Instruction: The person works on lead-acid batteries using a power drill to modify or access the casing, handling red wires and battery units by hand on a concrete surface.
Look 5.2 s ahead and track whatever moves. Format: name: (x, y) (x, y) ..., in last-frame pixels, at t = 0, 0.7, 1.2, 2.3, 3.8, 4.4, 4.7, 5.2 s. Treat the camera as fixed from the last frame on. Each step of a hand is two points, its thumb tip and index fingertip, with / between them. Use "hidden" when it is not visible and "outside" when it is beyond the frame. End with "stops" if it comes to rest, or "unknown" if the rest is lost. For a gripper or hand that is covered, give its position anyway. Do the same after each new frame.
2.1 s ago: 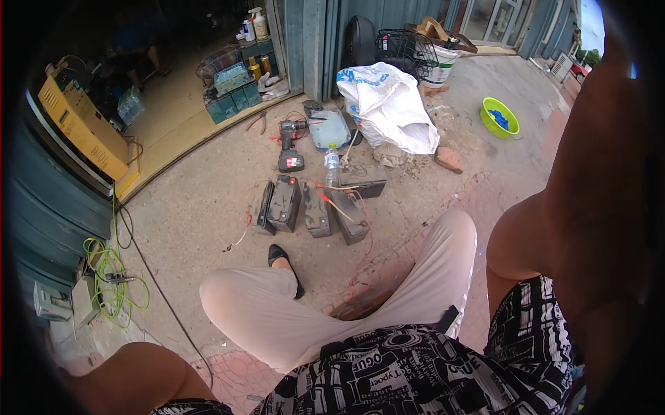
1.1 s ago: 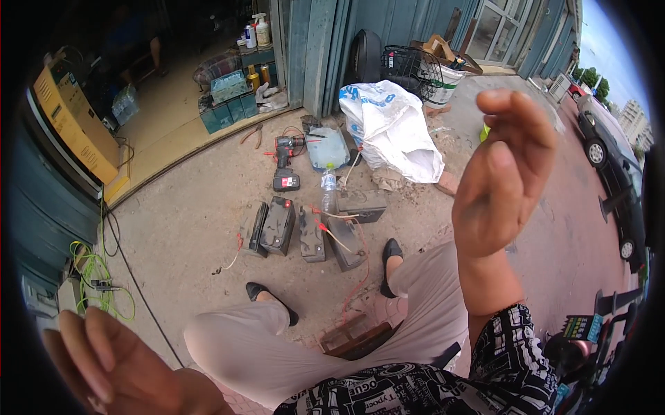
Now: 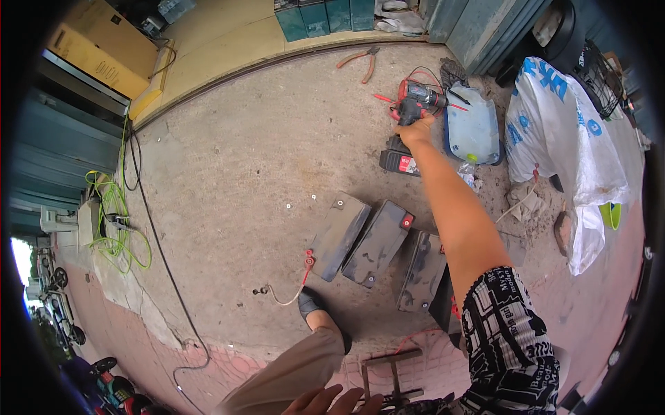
red and black cordless drill: (409, 130) (547, 146) (567, 392) (530, 403) (411, 410) (382, 383) (385, 376) (389, 370)
white jumper wire with red end: (291, 299) (291, 299) (291, 299) (308, 278) (352, 321) (355, 301) stops
dusty black lead-acid battery: (338, 237) (338, 237) (338, 237) (338, 237) (341, 277) (337, 273) stops
left hand: outside/(373, 397) (375, 407)/(375, 391) (321, 340)/(304, 319) (317, 277)/(315, 280) (368, 311)/(374, 309) (363, 293)/(357, 287) stops
right hand: (396, 129)/(426, 117) (540, 146)/(545, 119) (558, 396)/(577, 357) (513, 398)/(520, 392) (395, 403)/(408, 396) (370, 373)/(377, 374) (372, 365)/(377, 366) (374, 360)/(381, 360)

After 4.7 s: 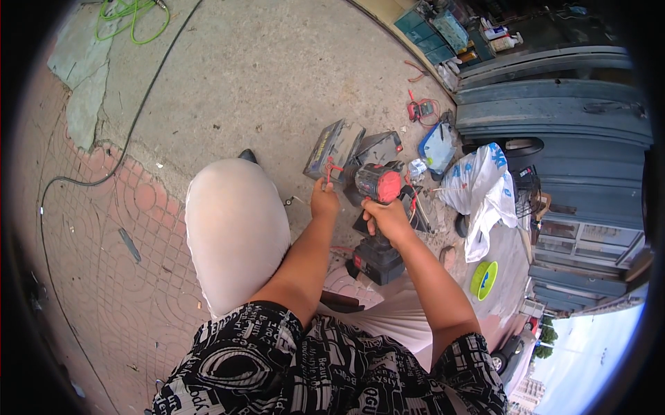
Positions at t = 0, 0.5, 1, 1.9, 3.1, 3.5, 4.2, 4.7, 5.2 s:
red and black cordless drill: (379, 211) (382, 208) (388, 197) (378, 180) (388, 206) (445, 242) (453, 262) (449, 265) (429, 277)
white jumper wire with red end: (327, 181) (329, 181) (327, 182) (330, 184) (328, 185) (349, 183) (393, 223) (396, 224) (374, 215)
white jumper wire with red end: (408, 221) (408, 221) (408, 221) (408, 221) (408, 221) (408, 221) (408, 221) (408, 221) (384, 229)
left hand: (331, 184)/(323, 179) (332, 185)/(326, 180) (329, 186)/(324, 183) (330, 188)/(330, 187) (329, 189)/(330, 190) (345, 185)/(348, 186) (382, 217)/(376, 224) (391, 220)/(388, 217) (371, 213)/(373, 220)
right hand: (366, 204)/(365, 209) (367, 202)/(368, 207) (373, 193)/(376, 200) (364, 184)/(373, 190) (374, 208)/(382, 213) (440, 234)/(437, 232) (457, 252)/(454, 250) (446, 260)/(447, 261) (425, 277)/(430, 269)

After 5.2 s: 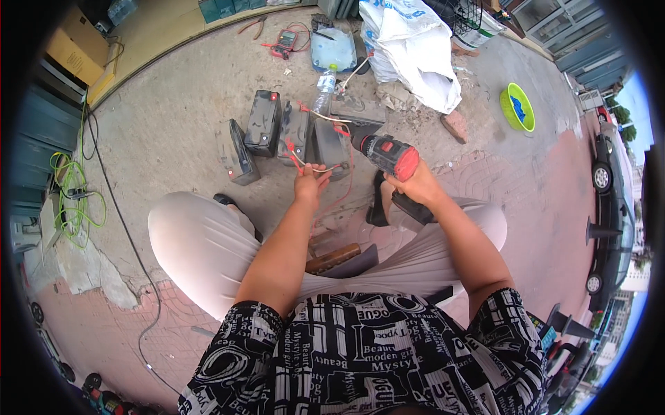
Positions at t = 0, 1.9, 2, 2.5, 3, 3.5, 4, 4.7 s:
red and black cordless drill: (395, 171) (386, 165) (386, 165) (386, 164) (387, 170) (399, 163) (381, 145) (378, 139)
white jumper wire with red end: (300, 166) (306, 170) (307, 170) (306, 169) (305, 165) (332, 154) (346, 161) (347, 161)
white jumper wire with red end: (315, 169) (319, 170) (319, 170) (320, 171) (318, 170) (332, 158) (349, 166) (351, 168)
left hand: (308, 163)/(316, 166) (311, 166)/(320, 167) (311, 166)/(319, 167) (310, 165)/(318, 167) (312, 163)/(318, 166) (337, 158)/(340, 162) (357, 166)/(361, 168) (360, 170)/(364, 175)
right hand: (387, 176)/(390, 162) (376, 170)/(388, 174) (376, 168)/(388, 173) (374, 169)/(387, 174) (374, 175)/(385, 178) (382, 162)/(388, 165) (365, 145)/(370, 147) (365, 135)/(371, 139)

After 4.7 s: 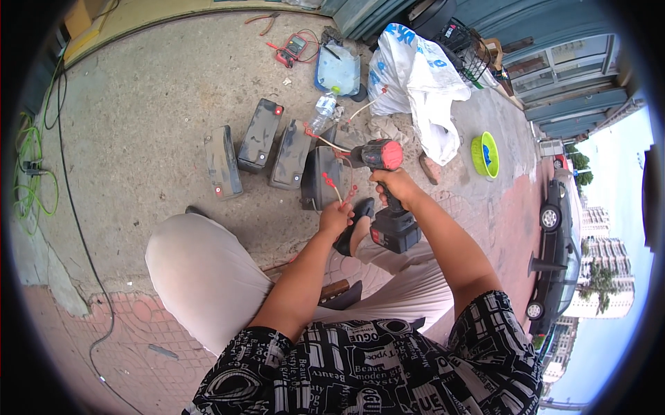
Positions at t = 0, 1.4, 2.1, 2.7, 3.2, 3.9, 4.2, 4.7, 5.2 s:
red and black cordless drill: (384, 184) (384, 164) stops
white jumper wire with red end: (337, 193) (333, 198) (333, 198) (300, 194) stops
white jumper wire with red end: (342, 201) (338, 206) (338, 205) (302, 198) stops
left hand: (349, 204)/(352, 209) (342, 210)/(344, 215) (342, 208)/(344, 215) (307, 191)/(309, 200) stops
right hand: (373, 177)/(378, 182) (372, 164)/(380, 169) (369, 164)/(375, 169) stops

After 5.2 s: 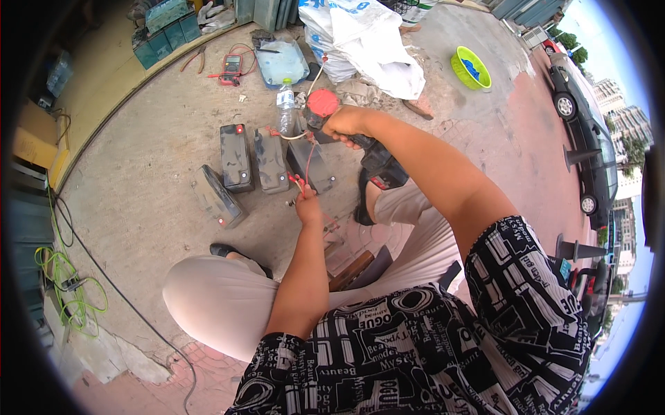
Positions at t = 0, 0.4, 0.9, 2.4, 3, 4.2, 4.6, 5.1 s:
red and black cordless drill: (345, 130) (352, 155) (375, 159) (374, 137) (329, 153) (328, 148) (332, 151) (333, 145)
white jumper wire with red end: (300, 187) (288, 188) (296, 195) (269, 177) (270, 160) (251, 151) (250, 156) (241, 163)
white jumper wire with red end: (304, 189) (291, 191) (300, 198) (273, 184) (276, 167) (257, 157) (261, 164) (267, 174)
thin red wire: (309, 164) (301, 170) (309, 191) (292, 153) (293, 197) (284, 195) (302, 212) (286, 191)
left hand: (307, 185)/(314, 192) (296, 186)/(302, 196) (305, 198)/(310, 208) (280, 190)/(286, 194) (279, 166)/(289, 169) (261, 148)/(269, 152) (261, 148)/(273, 149) (245, 143)/(255, 141)
right hand: (332, 134)/(338, 136) (334, 155)/(342, 158) (355, 164)/(366, 166) (365, 142)/(360, 145) (318, 165)/(323, 160) (311, 160)/(318, 158) (312, 157)/(320, 157) (317, 154)/(326, 153)

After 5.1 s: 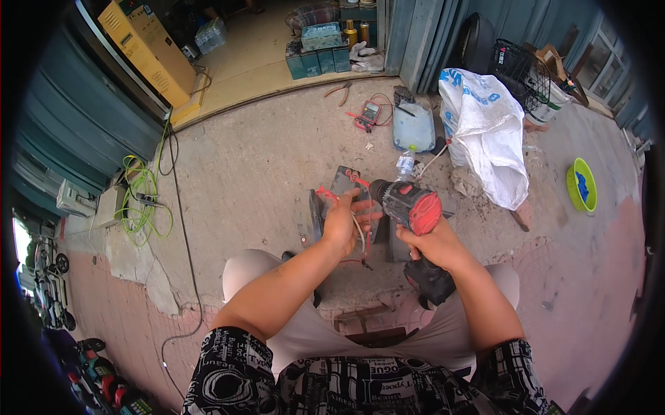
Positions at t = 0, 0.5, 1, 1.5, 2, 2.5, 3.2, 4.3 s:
red and black cordless drill: (416, 230) (416, 239) (416, 243) (425, 206) (422, 208) (392, 226) (375, 243) (385, 246)
white jumper wire with red end: (341, 207) (337, 201) (324, 194) (323, 187) (332, 210) (340, 219) (341, 222) (349, 224)
white jumper wire with red end: (357, 226) (350, 234) (330, 201) (344, 209) (339, 234) (344, 225) (345, 228) (353, 230)
thin red wire: (366, 247) (361, 249) (352, 253) (353, 230) (342, 265) (343, 270) (345, 277) (347, 279)
left hand: (350, 193)/(361, 195) (346, 190)/(353, 194) (336, 187)/(343, 191) (331, 178)/(341, 179) (341, 206)/(353, 211) (352, 218)/(360, 227) (351, 225)/(358, 231) (357, 229)/(363, 235)
right hand: (399, 232)/(408, 234) (399, 244)/(406, 239) (398, 250)/(406, 249) (405, 211)/(411, 206) (411, 195)/(412, 196) (373, 221)/(377, 216) (358, 244)/(358, 243) (368, 245)/(369, 245)

